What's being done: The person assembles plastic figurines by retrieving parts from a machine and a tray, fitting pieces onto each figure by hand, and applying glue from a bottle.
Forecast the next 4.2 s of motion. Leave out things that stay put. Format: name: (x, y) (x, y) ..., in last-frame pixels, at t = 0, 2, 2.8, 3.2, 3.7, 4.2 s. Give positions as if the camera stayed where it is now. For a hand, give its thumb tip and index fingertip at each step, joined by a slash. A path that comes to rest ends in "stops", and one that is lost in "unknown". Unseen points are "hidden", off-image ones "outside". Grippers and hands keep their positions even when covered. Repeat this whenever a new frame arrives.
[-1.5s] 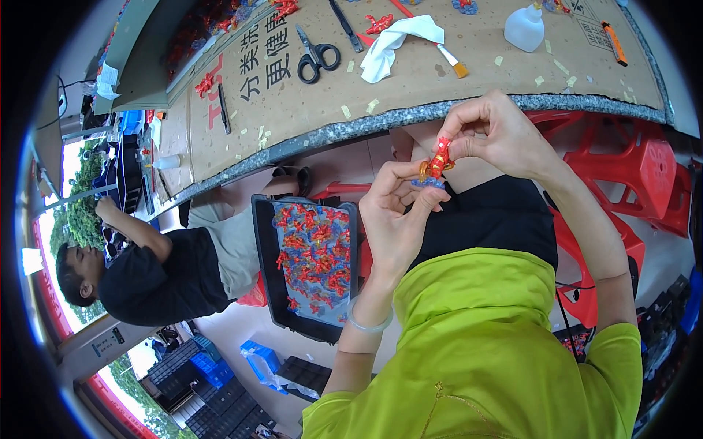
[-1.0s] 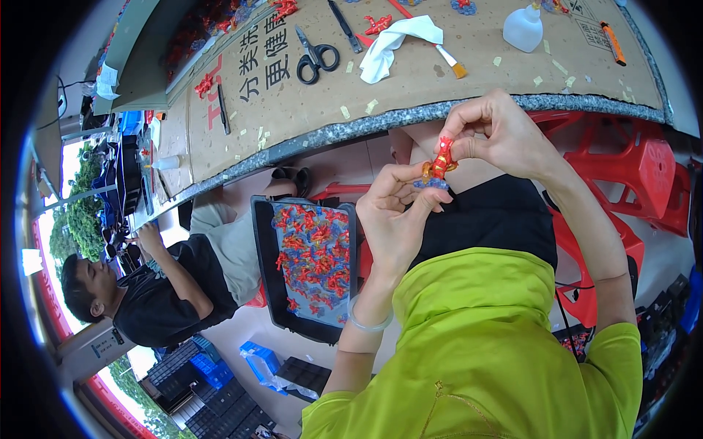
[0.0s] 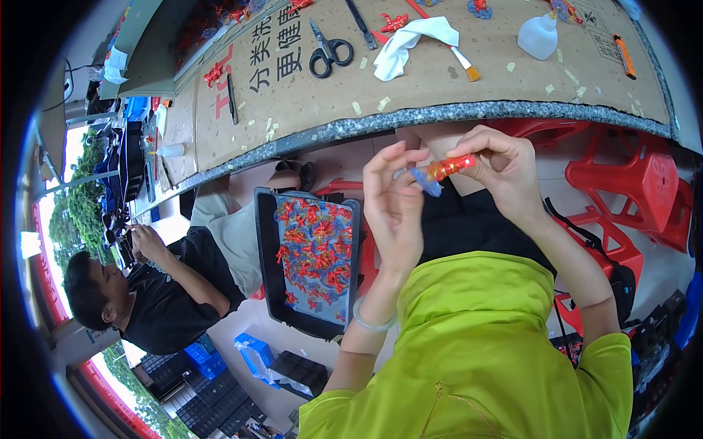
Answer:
red figurine with gold ring and blue base: (442, 171) (470, 200) (462, 193) (457, 190) stops
left hand: (421, 180)/(395, 147) (454, 198)/(460, 183) (444, 188)/(453, 166) (445, 191)/(445, 165) (441, 185)/(445, 167) (439, 187)/(439, 169)
right hand: (460, 157)/(455, 146) (486, 203)/(481, 190) (480, 206)/(478, 193) (473, 207)/(477, 190) (473, 210)/(476, 191) (475, 204)/(476, 188)

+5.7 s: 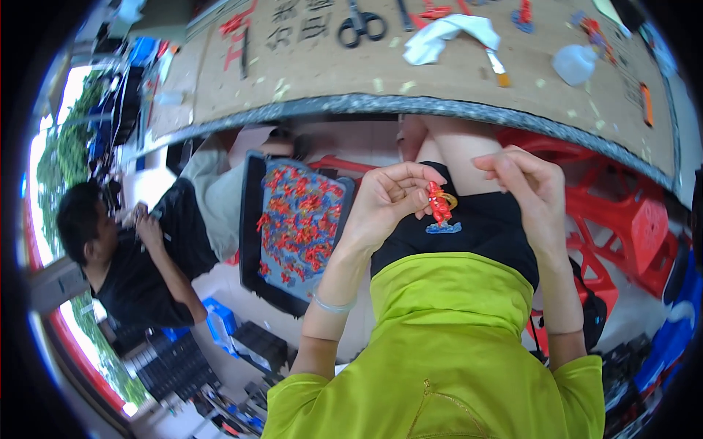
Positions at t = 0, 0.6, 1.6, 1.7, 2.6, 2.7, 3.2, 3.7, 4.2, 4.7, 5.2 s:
red figurine with gold ring and blue base: (440, 207) (301, 234) hidden hidden hidden hidden hidden hidden hidden hidden hidden
red figurine with gold ring and blue base: hidden hidden hidden hidden (376, 148) (393, 180) (431, 216) (435, 212) (449, 219) (458, 222) (450, 211)
left hand: (432, 193)/(440, 179) (302, 227)/(302, 223) outside outside (333, 135)/(393, 107) (355, 162)/(410, 135) (405, 196)/(441, 174) (407, 189)/(456, 184) (455, 234)/(446, 183) (457, 240)/(454, 196) (445, 225)/(437, 183)
right hand: (499, 162)/(482, 164) (494, 154)/(483, 160) (423, 105)/(430, 85) (427, 105)/(434, 86) (455, 168)/(455, 150) (472, 181)/(468, 174) (454, 206)/(453, 206) (463, 205)/(459, 207) (456, 201)/(453, 211) (464, 187)/(462, 213) (474, 202)/(465, 206)

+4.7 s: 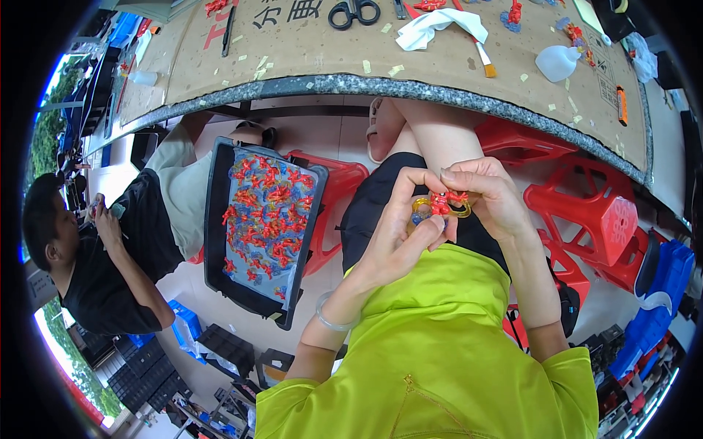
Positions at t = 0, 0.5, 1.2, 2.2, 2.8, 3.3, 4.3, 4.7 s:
red figurine with gold ring and blue base: (439, 205) (432, 194) (429, 188) (437, 204) (440, 191) (432, 182) (433, 189) (432, 191)
white plastic glue bottle: (557, 63) (557, 63) (557, 63) (557, 63) (559, 62) (532, 192) (516, 193) (514, 197)
left hand: (440, 224)/(435, 179) (426, 209)/(417, 166) (430, 203)/(408, 157) (444, 209)/(441, 186) (445, 193)/(448, 169) (442, 185)/(442, 156) (445, 196)/(448, 164) (443, 197)/(447, 165)
right hand: (446, 169)/(443, 197) (458, 183)/(447, 189) (456, 186)/(452, 179) (450, 174)/(449, 168) (542, 63)/(557, 50) (544, 206)/(522, 168) (502, 208)/(515, 182) (497, 214)/(514, 184)

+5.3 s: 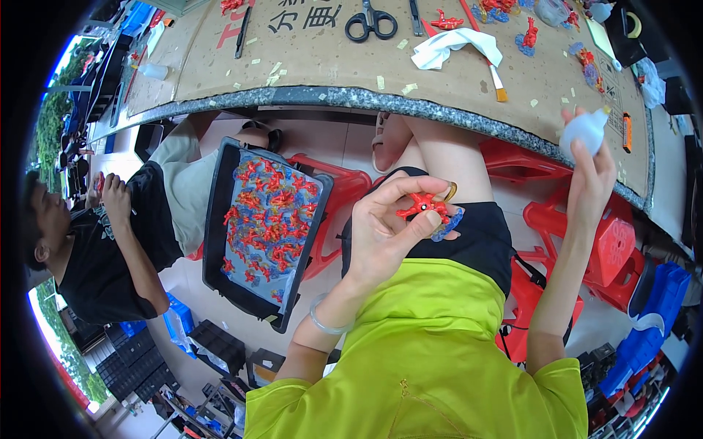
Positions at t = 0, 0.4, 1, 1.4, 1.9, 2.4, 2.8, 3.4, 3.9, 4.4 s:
red figurine with gold ring and blue base: (432, 210) (427, 198) (407, 179) (428, 198) (421, 194) (432, 212) (434, 221) (441, 225) (445, 238) (445, 239)
white plastic glue bottle: (583, 134) (583, 107) stops
white wiping cloth: (453, 44) (453, 44) (450, 67) (415, 174) (450, 50) (442, 62) stops
left hand: (442, 215)/(443, 185) (436, 202)/(416, 158) (415, 191)/(378, 151) (436, 198)/(400, 153) (425, 204)/(396, 162) (433, 216)/(425, 197) (435, 229)/(428, 211) (446, 238)/(445, 204) (451, 249)/(449, 217) (436, 235)/(449, 215)
right hand: (577, 137)/(580, 114) (601, 120)/(626, 118) (482, 69)/(479, 60) (442, 183)/(438, 172) (530, 62)/(527, 31) (453, 224)/(448, 201) (452, 233)/(451, 214) (459, 224)/(468, 213) (466, 234)/(476, 225) (462, 238)/(462, 209)

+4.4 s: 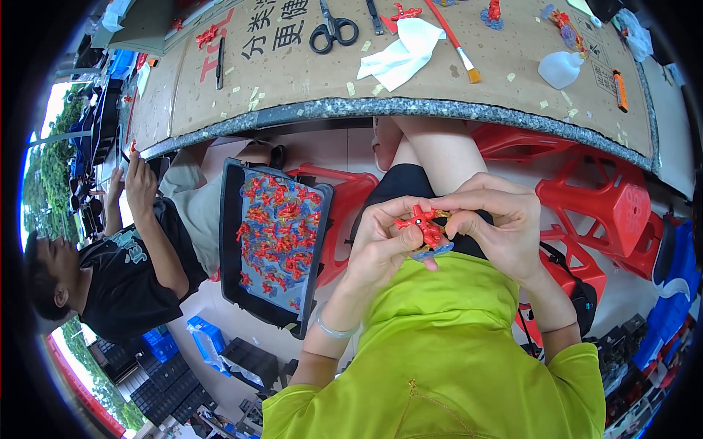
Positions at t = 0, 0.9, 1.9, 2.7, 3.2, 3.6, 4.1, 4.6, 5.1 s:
red figurine with gold ring and blue base: (428, 229) (426, 213) (425, 211) (417, 213) (419, 214) (422, 212) (424, 213) (422, 211) (419, 198)
left hand: (419, 226)/(434, 204) (432, 220)/(423, 195) (430, 217)/(422, 192) (404, 212)/(420, 189) (415, 223)/(420, 194) (425, 217)/(419, 192) (428, 217)/(422, 192) (424, 218)/(424, 191) (418, 208)/(408, 169)
right hand: (444, 226)/(438, 197) (444, 210)/(436, 182) (444, 203)/(433, 183) (440, 195)/(423, 184) (443, 195)/(425, 186) (437, 196)/(423, 183) (439, 195)/(426, 184) (439, 194)/(426, 181) (437, 199)/(427, 179)

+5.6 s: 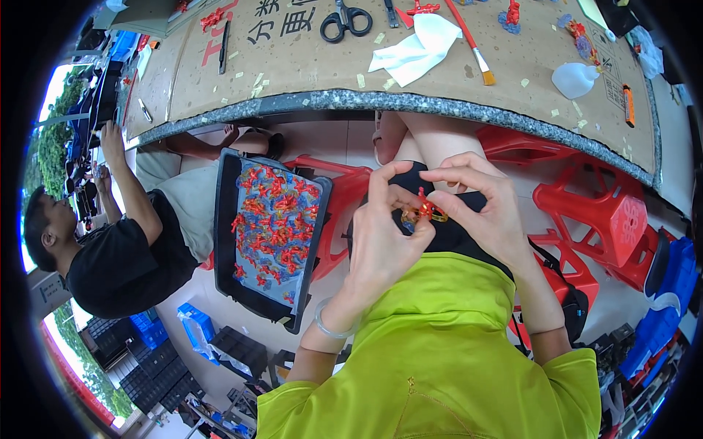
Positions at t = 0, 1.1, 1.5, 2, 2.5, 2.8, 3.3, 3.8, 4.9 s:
red figurine with gold ring and blue base: (423, 212) (435, 207) (433, 206) (425, 198) (438, 214) (438, 209) (434, 204) (433, 205) (411, 192)
left hand: (423, 218)/(405, 167) (420, 204)/(424, 174) (426, 209)/(431, 174) (433, 216)/(395, 155) (438, 230)/(414, 172) (433, 221)/(425, 175) (434, 215)/(426, 183) (426, 213)/(417, 176) (394, 196)/(400, 163)
right hand: (440, 196)/(433, 176) (449, 197)/(447, 188) (448, 205)/(445, 190) (448, 190)/(449, 183) (438, 189)/(448, 205) (436, 184)/(452, 205) (436, 176)/(465, 193) (430, 179)/(458, 193) (555, 76)/(578, 70)

